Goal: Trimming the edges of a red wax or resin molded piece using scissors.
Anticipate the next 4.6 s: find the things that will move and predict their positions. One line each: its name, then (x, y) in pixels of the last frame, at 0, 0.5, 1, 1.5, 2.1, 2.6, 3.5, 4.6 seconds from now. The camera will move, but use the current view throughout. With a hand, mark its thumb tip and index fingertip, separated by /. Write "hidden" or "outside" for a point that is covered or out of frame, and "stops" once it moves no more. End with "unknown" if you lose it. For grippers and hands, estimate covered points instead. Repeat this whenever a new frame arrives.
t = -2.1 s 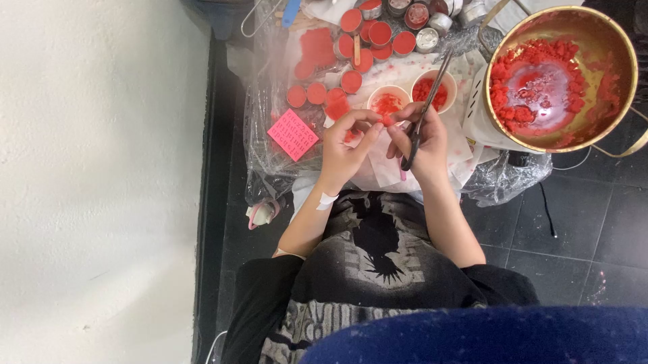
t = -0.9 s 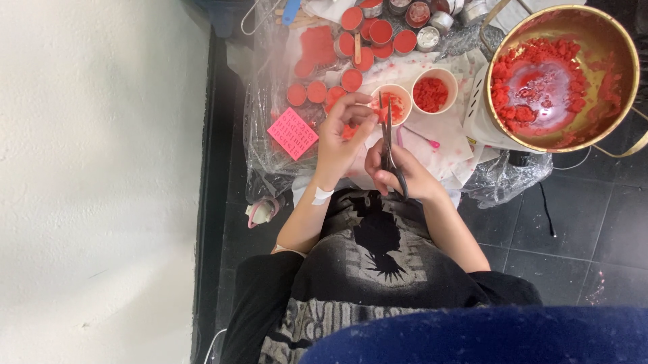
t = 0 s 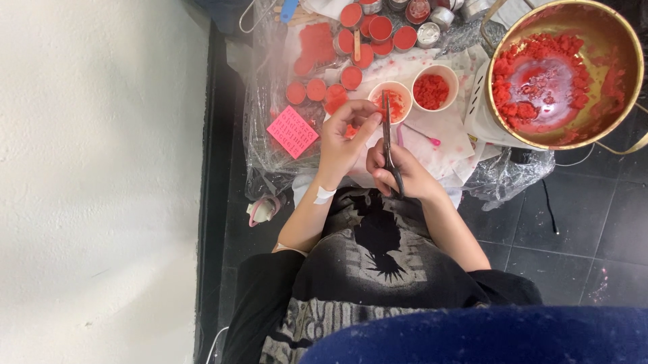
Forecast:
small red wax piece: (383, 112) (382, 107) (384, 102) (385, 102) (377, 95) (376, 97) (374, 95) (381, 98)
left hand: (377, 119)/(374, 110) (374, 109)/(377, 103) (375, 105)/(377, 96) (380, 105)/(373, 93) (370, 100)/(367, 74) (369, 97)/(371, 76) (367, 97)/(364, 83) (377, 108)/(374, 91)
right hand: (374, 174)/(384, 164) (382, 171)/(382, 160) (383, 166)/(386, 160) (381, 166)/(390, 159) (386, 168)/(391, 165) (380, 172)/(390, 170) (382, 172)/(389, 169) (389, 178)/(387, 167)

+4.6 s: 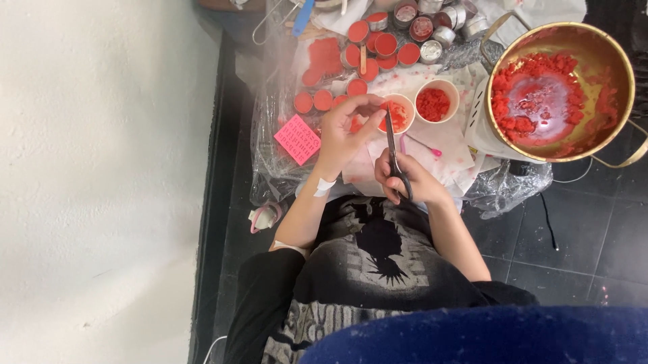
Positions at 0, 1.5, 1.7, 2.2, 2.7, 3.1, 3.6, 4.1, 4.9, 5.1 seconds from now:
black-handled scissors: (392, 154) (413, 150) (414, 150) (405, 155) (406, 147) (400, 142) (412, 140) (415, 137) (401, 143) (401, 144)
small red wax piece: (386, 107) (415, 101) (418, 99) (397, 89) (398, 104) (400, 105) (402, 106) (400, 107) (384, 103) (387, 106)
left hand: (382, 117)/(379, 101) (429, 107)/(428, 96) (422, 91)/(425, 81) (389, 89)/(397, 81) (390, 107)/(396, 97) (388, 115)/(404, 112) (397, 107)/(405, 99) (394, 110)/(401, 101) (376, 104)/(385, 94) (379, 109)/(383, 103)
right hand: (391, 184)/(390, 174) (392, 172)/(406, 168) (393, 172)/(407, 167) (385, 173)/(397, 165) (386, 168)/(394, 163) (407, 171)/(392, 168) (427, 164)/(408, 166) (428, 160)/(409, 161) (401, 167)/(394, 168) (400, 168)/(393, 168)

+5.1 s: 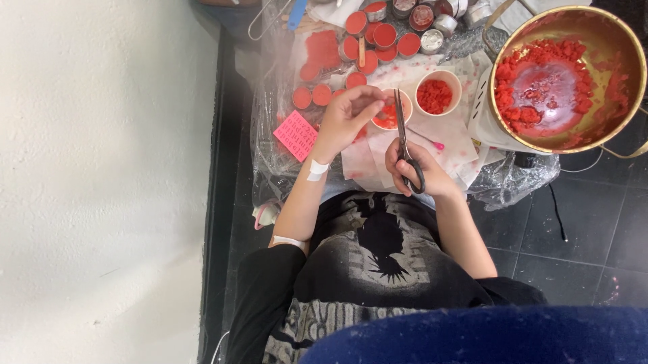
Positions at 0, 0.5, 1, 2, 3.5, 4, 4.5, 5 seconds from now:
black-handled scissors: (402, 140) (399, 142) (393, 146) (397, 143) (414, 108) (417, 120) (424, 119) (420, 116)
left hand: (379, 105)/(383, 98) (382, 100)/(384, 89) (382, 100)/(383, 88) (390, 105)/(391, 92) (376, 107)/(379, 81) (382, 91)/(380, 69) (398, 100)/(406, 90) (384, 114)/(386, 108)
right hand: (401, 165)/(395, 165) (396, 172)/(390, 165) (379, 171)/(382, 164) (382, 164)/(391, 164) (390, 116)/(392, 105) (395, 131)/(399, 132) (402, 124)/(405, 124) (399, 125)/(400, 125)

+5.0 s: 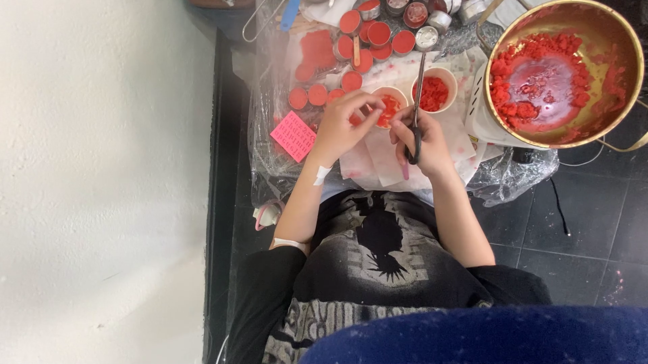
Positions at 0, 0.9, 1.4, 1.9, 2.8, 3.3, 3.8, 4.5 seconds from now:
black-handled scissors: (416, 113) (413, 144) (416, 136) (410, 145) (409, 138) (418, 136) (417, 127) (414, 140)
red molded wax sheet: (352, 118) (352, 118) (352, 118) (352, 118) (371, 149) (381, 146) (381, 136) (356, 110)
left hand: (380, 113)/(381, 107) (385, 86)/(391, 78) (340, 113)/(335, 92) (345, 123)/(324, 106) (335, 103)/(328, 85) (372, 107)/(370, 95) (369, 132)/(372, 126) (368, 119)/(355, 86)
right hand: (395, 123)/(396, 123) (401, 169)/(398, 166) (401, 158)/(398, 153) (404, 176)/(384, 133) (386, 151)/(391, 145) (395, 148)/(401, 140) (393, 140)/(398, 132) (399, 156)/(392, 130)

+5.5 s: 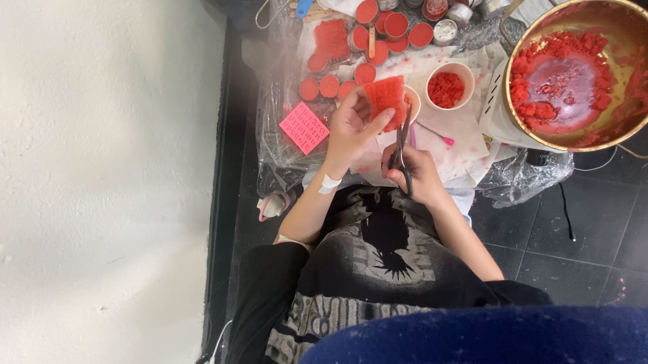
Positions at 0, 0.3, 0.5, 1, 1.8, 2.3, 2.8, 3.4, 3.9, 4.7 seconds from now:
red molded wax sheet: (387, 102) (389, 104) (388, 103) (387, 104) (388, 108) (386, 110) (383, 115) (380, 113) (367, 109) (373, 120)
left hand: (389, 115)/(381, 92) (391, 113)/(386, 92) (391, 113)/(385, 89) (387, 110)/(385, 93) (388, 109)/(391, 92) (386, 109)/(390, 95) (385, 112)/(389, 102) (382, 105)/(389, 99) (380, 111)/(384, 106) (385, 130)/(392, 117)

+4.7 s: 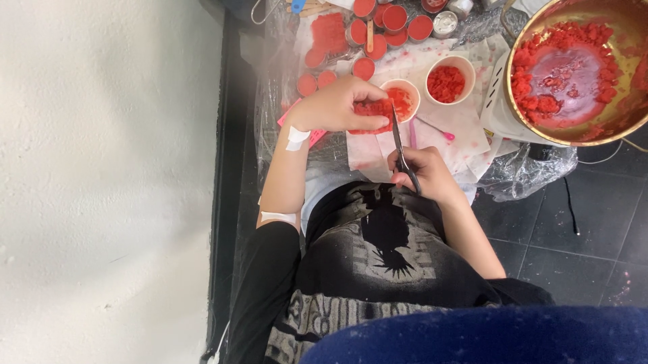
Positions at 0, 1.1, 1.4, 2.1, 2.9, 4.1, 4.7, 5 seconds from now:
black-handled scissors: (398, 146) (404, 141) (402, 141) (402, 141) (406, 137) (405, 131) stops
red molded wax sheet: (372, 115) (371, 87) (372, 82) (380, 80) (389, 89) (388, 88) (394, 97) (394, 96)
left hand: (384, 125)/(391, 112) (386, 97)/(374, 58) (386, 104)/(377, 59) (388, 102)/(377, 55) (394, 104)/(386, 61) (389, 107)/(383, 71) (390, 105)/(388, 84) (388, 100)/(389, 85)
right hand: (387, 178)/(394, 170) (391, 171)/(397, 164) (390, 172)/(398, 166) (390, 173)/(398, 165) (391, 169)/(398, 159) (397, 157)/(395, 152) (392, 157)/(392, 151) (391, 156)/(394, 151)

